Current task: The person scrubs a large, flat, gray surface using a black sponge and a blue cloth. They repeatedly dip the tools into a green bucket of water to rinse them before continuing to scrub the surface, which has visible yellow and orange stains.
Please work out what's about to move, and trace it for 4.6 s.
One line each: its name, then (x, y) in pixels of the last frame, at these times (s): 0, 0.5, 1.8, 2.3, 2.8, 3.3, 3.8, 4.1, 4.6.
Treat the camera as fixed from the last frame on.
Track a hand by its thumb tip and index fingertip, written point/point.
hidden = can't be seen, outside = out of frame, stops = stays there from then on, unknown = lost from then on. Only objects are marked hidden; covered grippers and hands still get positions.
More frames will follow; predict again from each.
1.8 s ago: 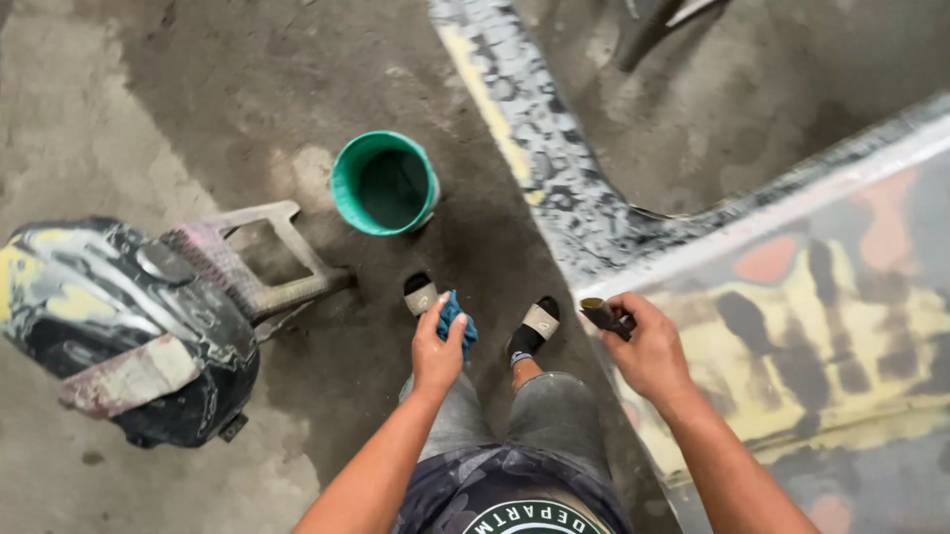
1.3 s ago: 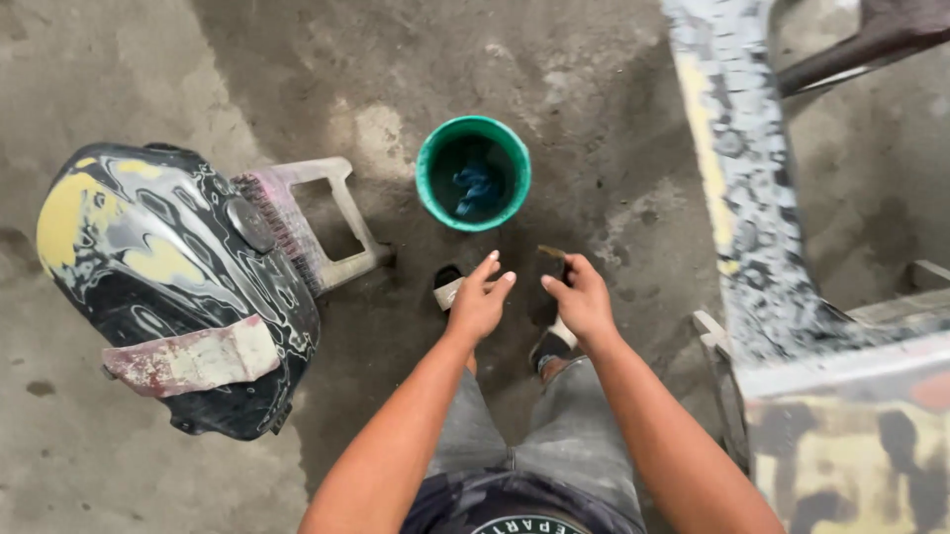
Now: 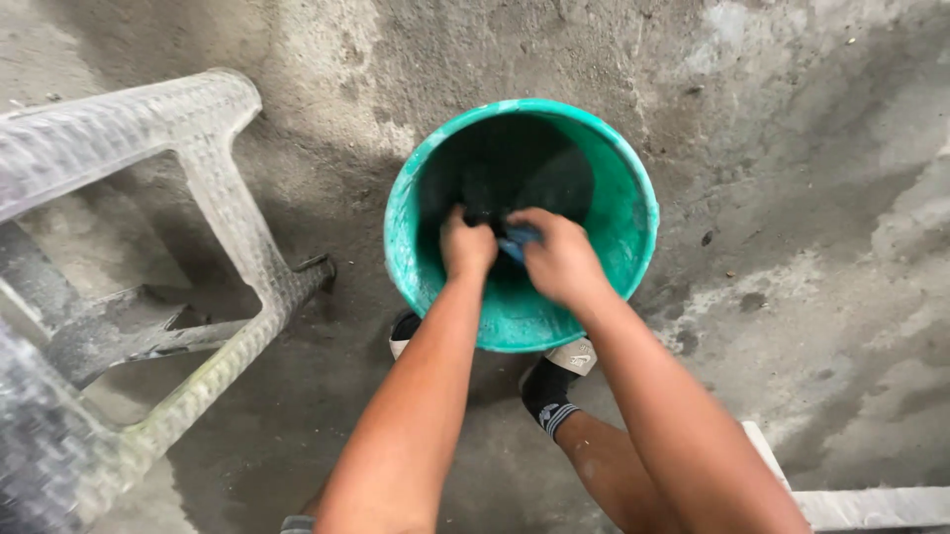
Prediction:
blue cloth: (518, 240) hidden (564, 339) outside hidden hidden outside outside outside
black sanding sponge: (477, 209) hidden (479, 203) outside hidden outside outside outside outside
left hand: (479, 214)/(472, 206) (485, 221)/(478, 219) (489, 229)/(480, 223) outside unknown
right hand: (537, 245)/(513, 218) (532, 238)/(525, 212) (585, 332)/(601, 324) outside/(709, 507) unknown

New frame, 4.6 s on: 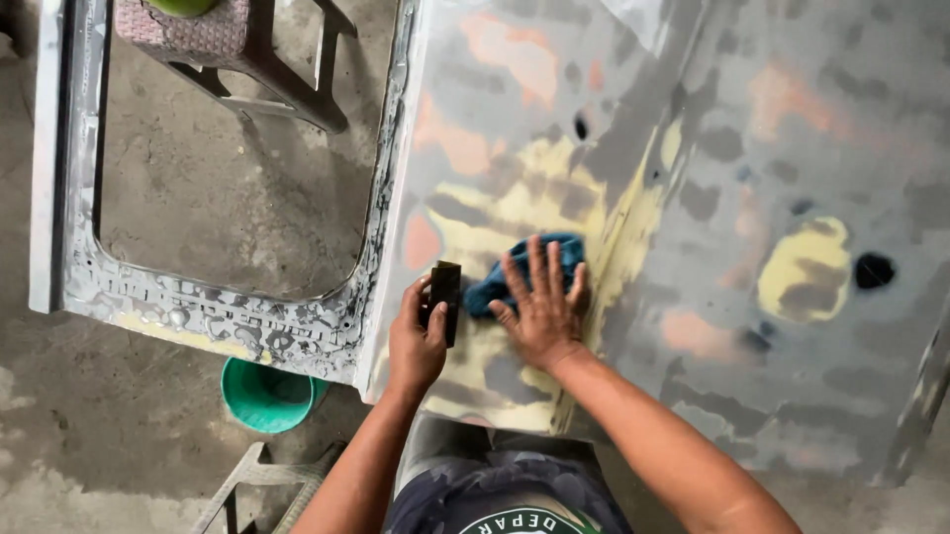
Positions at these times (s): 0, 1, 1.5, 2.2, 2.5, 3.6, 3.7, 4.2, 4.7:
blue cloth: (531, 271) (584, 59) (644, 68) (571, 6) (525, 103) (652, 65) (651, 65) (653, 69) (663, 71)
black sanding sponge: (441, 301) (462, 200) (474, 165) (487, 228) (449, 200) (509, 125) (476, 35) outside (507, 18)
left hand: (442, 305)/(428, 275) (479, 255)/(462, 203) (500, 229)/(486, 171) (503, 289)/(498, 234) (473, 257)/(458, 202) (522, 191)/(527, 134) (524, 116)/(510, 59) (524, 66)/(499, 9) (560, 79)/(534, 14)
right hand: (491, 307)/(502, 254) (556, 90)/(579, 37) (592, 105)/(620, 51) (518, 39)/outside (520, 148)/(516, 97) (609, 104)/(647, 59) (609, 105)/(641, 65) (620, 97)/(647, 56) (623, 97)/(669, 56)

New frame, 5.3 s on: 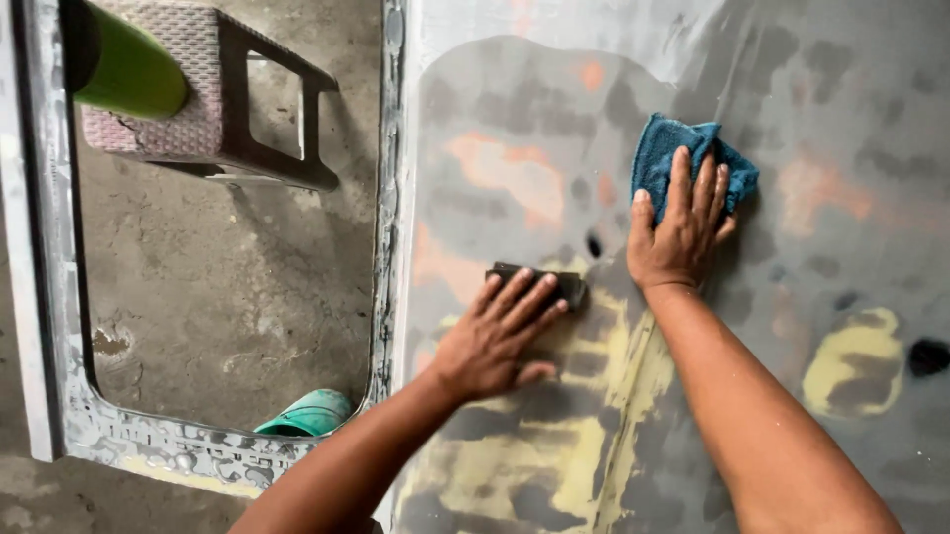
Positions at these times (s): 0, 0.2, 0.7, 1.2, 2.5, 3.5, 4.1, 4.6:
blue cloth: (689, 165) (690, 166) (691, 168) (584, 165) (576, 164) (575, 167) (575, 166) (495, 241)
black sanding sponge: (536, 286) (422, 144) (439, 162) (438, 183) (401, 269) (404, 306) (459, 360) (416, 330)
left hand: (550, 337)/(548, 270) (490, 207)/(458, 149) (510, 227)/(474, 165) (505, 233)/(466, 174) (457, 304)/(404, 256) (452, 345)/(404, 295) (486, 428)/(480, 367) (464, 382)/(434, 328)
right hand: (638, 195)/(684, 149) (641, 196)/(685, 151) (642, 198)/(690, 151) (550, 208)/(570, 150) (537, 210)/(555, 152) (535, 209)/(554, 153) (536, 211)/(552, 153) (496, 296)/(481, 253)

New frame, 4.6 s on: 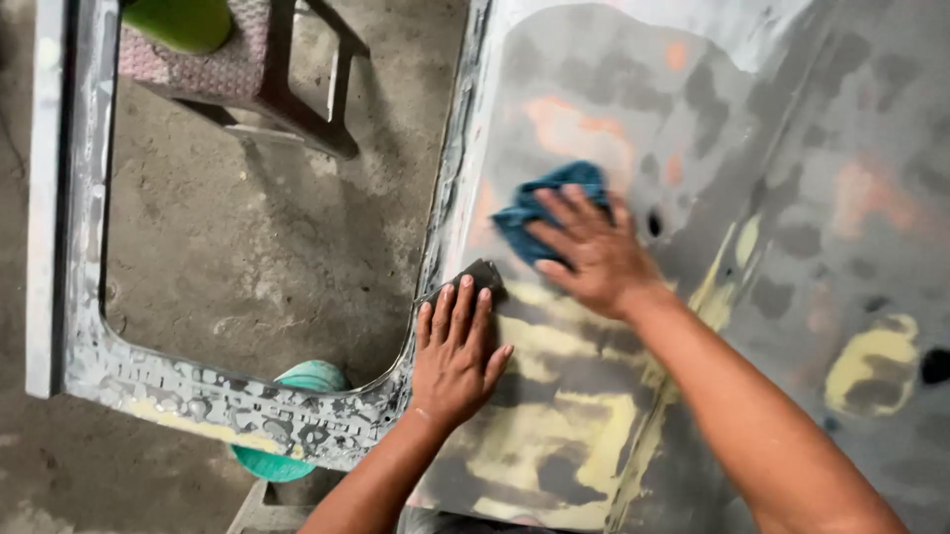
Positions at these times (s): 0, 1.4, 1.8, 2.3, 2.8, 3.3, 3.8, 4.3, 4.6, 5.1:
blue cloth: (551, 211) (719, 161) (719, 163) (716, 162) (719, 162) (680, 109) (632, 255) (636, 298) (675, 258) (818, 243)
black sanding sponge: (465, 291) (568, 177) (537, 109) (522, 132) (535, 103) (500, 242) (479, 310) (521, 238) (582, 251) (681, 142)
left hand: (507, 347)/(483, 290) (593, 255)/(589, 187) (583, 173)/(557, 107) (565, 198)/(541, 136) (575, 171)/(552, 110) (531, 303)/(517, 242) (507, 372)/(493, 310) (549, 308)/(534, 244) (587, 315)/(597, 261) (684, 207)/(688, 149)
right hand: (545, 266)/(535, 222) (662, 183)/(704, 141) (663, 186)/(705, 143) (661, 185)/(705, 142) (662, 185)/(706, 142) (614, 148)/(646, 90) (602, 302)/(609, 253) (614, 347)/(619, 302) (653, 299)/(662, 249) (756, 253)/(805, 221)

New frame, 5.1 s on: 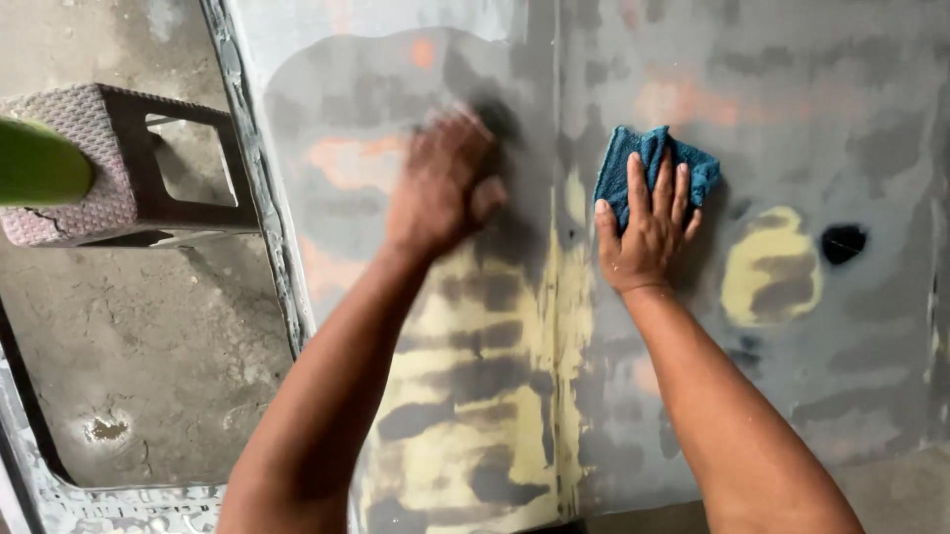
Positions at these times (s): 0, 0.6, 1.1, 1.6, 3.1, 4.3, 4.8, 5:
blue cloth: (653, 172) (657, 170) (661, 171) (660, 171) (659, 170) (537, 303) (759, 213) (762, 212)
black sanding sponge: (472, 128) (532, 132) (558, 211) (545, 255) (480, 224) (427, 173) (610, 249) (613, 174)
left hand: (501, 189)/(487, 130) (579, 207)/(549, 134) (594, 295)/(588, 221) (562, 313)/(548, 237) (491, 289)/(496, 220) (478, 229)/(446, 167) (604, 317)/(618, 246) (644, 243)/(623, 176)
right hand: (599, 203)/(636, 154) (609, 201)/(634, 155) (620, 200)/(640, 155) (616, 204)/(639, 156) (611, 203)/(642, 154) (523, 356)/(516, 307) (704, 235)/(745, 193) (707, 236)/(745, 194)

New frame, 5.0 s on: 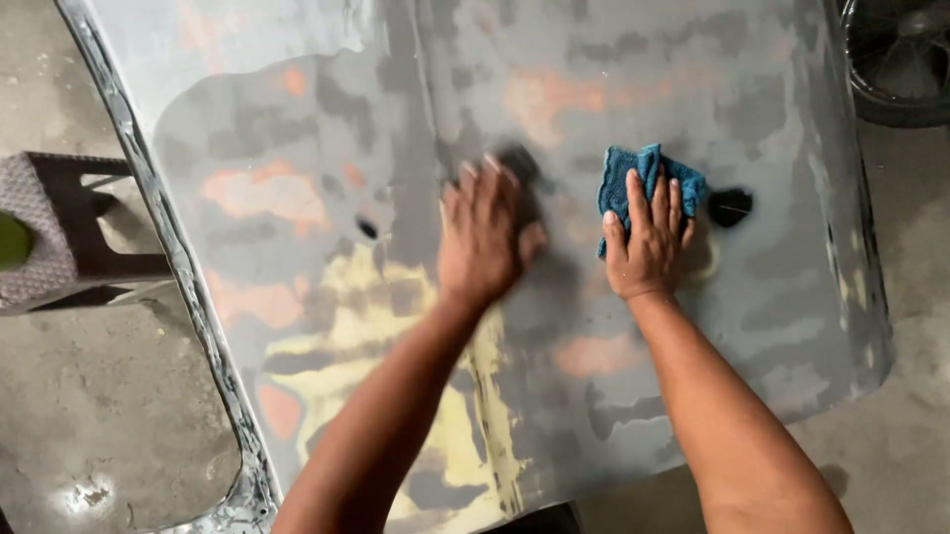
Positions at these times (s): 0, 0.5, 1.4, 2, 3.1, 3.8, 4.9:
blue cloth: (649, 187) (649, 187) (719, 98) (724, 93) (617, 153) (644, 90) (667, 298)
black sanding sponge: (497, 169) (528, 218) (522, 90) (621, 153) (527, 227) (537, 305) (543, 295)
left hand: (539, 230)/(506, 169) (566, 283)/(543, 221) (587, 140)/(539, 89) (667, 225)/(638, 161) (587, 265)/(533, 216) (595, 353)/(550, 305) (595, 350)/(550, 304)
right hand: (604, 217)/(632, 172) (609, 216)/(633, 171) (677, 139)/(698, 89) (685, 131)/(703, 80) (606, 197)/(588, 149) (613, 138)/(610, 85) (678, 344)/(652, 307)

